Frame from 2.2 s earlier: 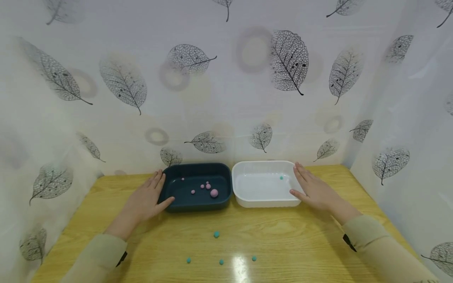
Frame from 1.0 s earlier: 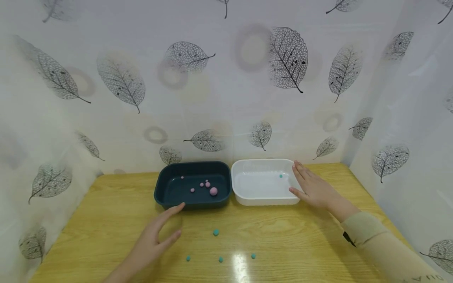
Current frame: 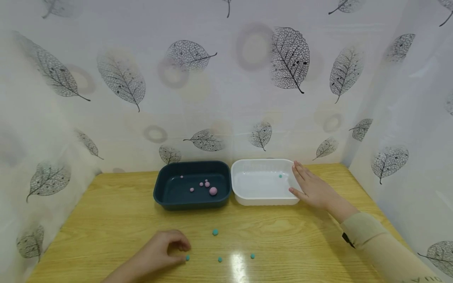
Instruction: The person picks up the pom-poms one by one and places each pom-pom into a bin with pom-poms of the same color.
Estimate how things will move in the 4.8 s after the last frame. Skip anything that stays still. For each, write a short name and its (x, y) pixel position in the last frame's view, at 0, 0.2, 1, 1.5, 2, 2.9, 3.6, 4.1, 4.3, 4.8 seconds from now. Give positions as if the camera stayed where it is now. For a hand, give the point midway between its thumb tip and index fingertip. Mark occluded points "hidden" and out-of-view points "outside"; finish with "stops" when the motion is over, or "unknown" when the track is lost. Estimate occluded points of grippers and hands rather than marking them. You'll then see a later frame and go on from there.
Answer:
small teal pom-pom: (188, 258) (188, 258) (188, 257) (198, 248) (216, 229) (237, 196) (243, 175) (246, 172) (247, 173) (259, 187)
left hand: (190, 255) (191, 258) (192, 260) (201, 248) (217, 229) (237, 197) (241, 176) (245, 173) stops

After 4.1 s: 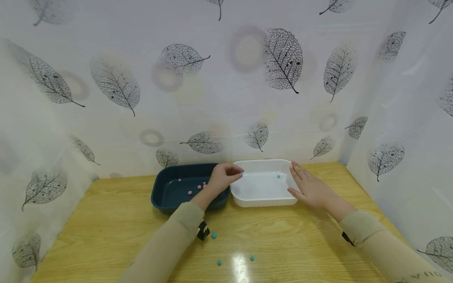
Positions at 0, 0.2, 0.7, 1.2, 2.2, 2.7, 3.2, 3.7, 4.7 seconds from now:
small teal pom-pom: (242, 174) (242, 174) (254, 188) stops
left hand: (242, 174) (244, 175) (242, 173) (239, 174) (221, 199) (214, 215) (212, 223) (216, 231) (216, 237)

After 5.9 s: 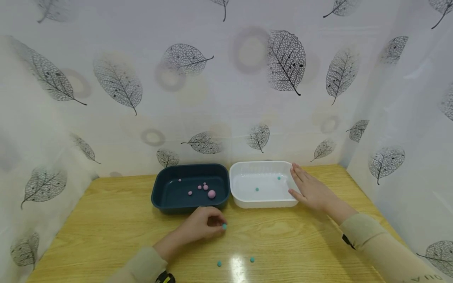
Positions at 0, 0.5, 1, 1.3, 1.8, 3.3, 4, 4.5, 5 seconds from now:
larger teal pom-pom: (224, 226) (234, 216) (241, 189) (241, 179) (244, 175) (245, 191) stops
left hand: (226, 227) (235, 215) (241, 190) (242, 181) (245, 175) (240, 175) (232, 188) (231, 210) (228, 229)

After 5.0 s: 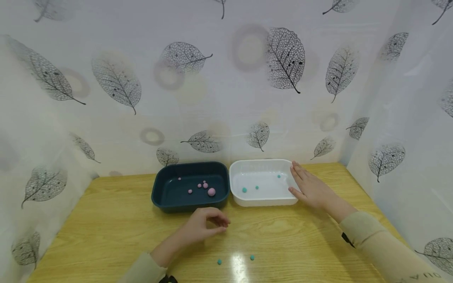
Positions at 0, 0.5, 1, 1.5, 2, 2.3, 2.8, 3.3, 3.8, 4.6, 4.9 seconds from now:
small teal pom-pom: (219, 261) (219, 261) (219, 261) (219, 261) (220, 262) (220, 262) (222, 261) (227, 250) (231, 234) (241, 202) hidden
left hand: (227, 227) (226, 242) (225, 255) (223, 261) (223, 265) (223, 266) (224, 263) (227, 251) (232, 236) (242, 203) (242, 186)

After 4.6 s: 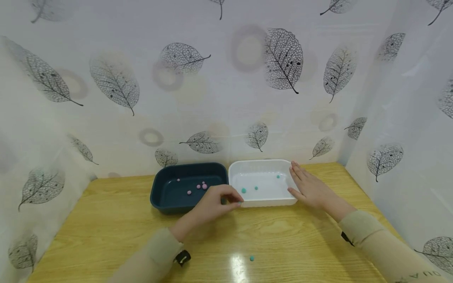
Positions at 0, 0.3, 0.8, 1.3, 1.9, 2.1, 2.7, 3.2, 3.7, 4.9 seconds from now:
small teal pom-pom: (241, 203) hidden hidden hidden (240, 186) stops
left hand: (241, 204) (241, 187) (241, 171) (241, 167) (240, 167) (240, 167) (241, 174) (243, 194) (246, 217) (253, 261)

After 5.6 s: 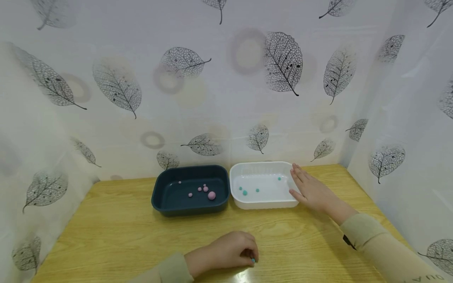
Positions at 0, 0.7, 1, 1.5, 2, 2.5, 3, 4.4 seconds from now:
small teal pom-pom: (253, 260) (257, 243) (260, 229) (259, 206) (255, 190) (255, 180) (253, 175) hidden
left hand: (255, 264) (258, 245) (260, 230) (259, 207) (256, 191) (255, 181) (253, 175) unknown

